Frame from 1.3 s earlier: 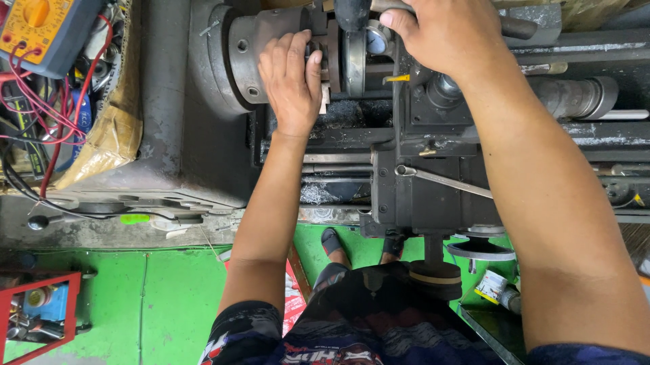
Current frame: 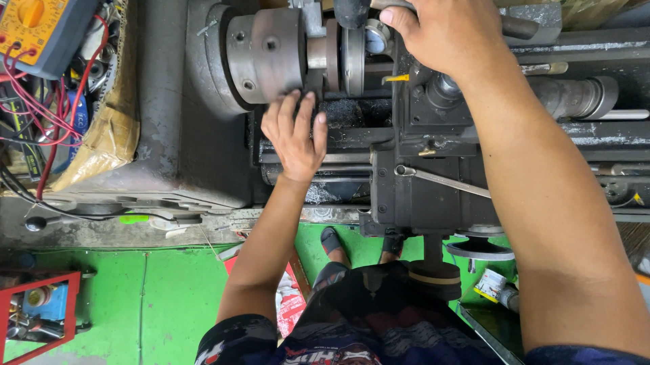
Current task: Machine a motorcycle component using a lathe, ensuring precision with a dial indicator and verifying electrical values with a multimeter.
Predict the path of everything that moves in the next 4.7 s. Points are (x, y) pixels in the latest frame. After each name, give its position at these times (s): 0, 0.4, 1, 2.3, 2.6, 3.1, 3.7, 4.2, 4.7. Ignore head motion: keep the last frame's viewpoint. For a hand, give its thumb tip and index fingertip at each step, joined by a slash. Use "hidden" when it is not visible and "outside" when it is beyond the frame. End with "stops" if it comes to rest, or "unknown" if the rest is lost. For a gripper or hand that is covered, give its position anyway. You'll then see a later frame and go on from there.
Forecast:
left hand: (322, 116)/(311, 96) (326, 128)/(320, 124) unknown

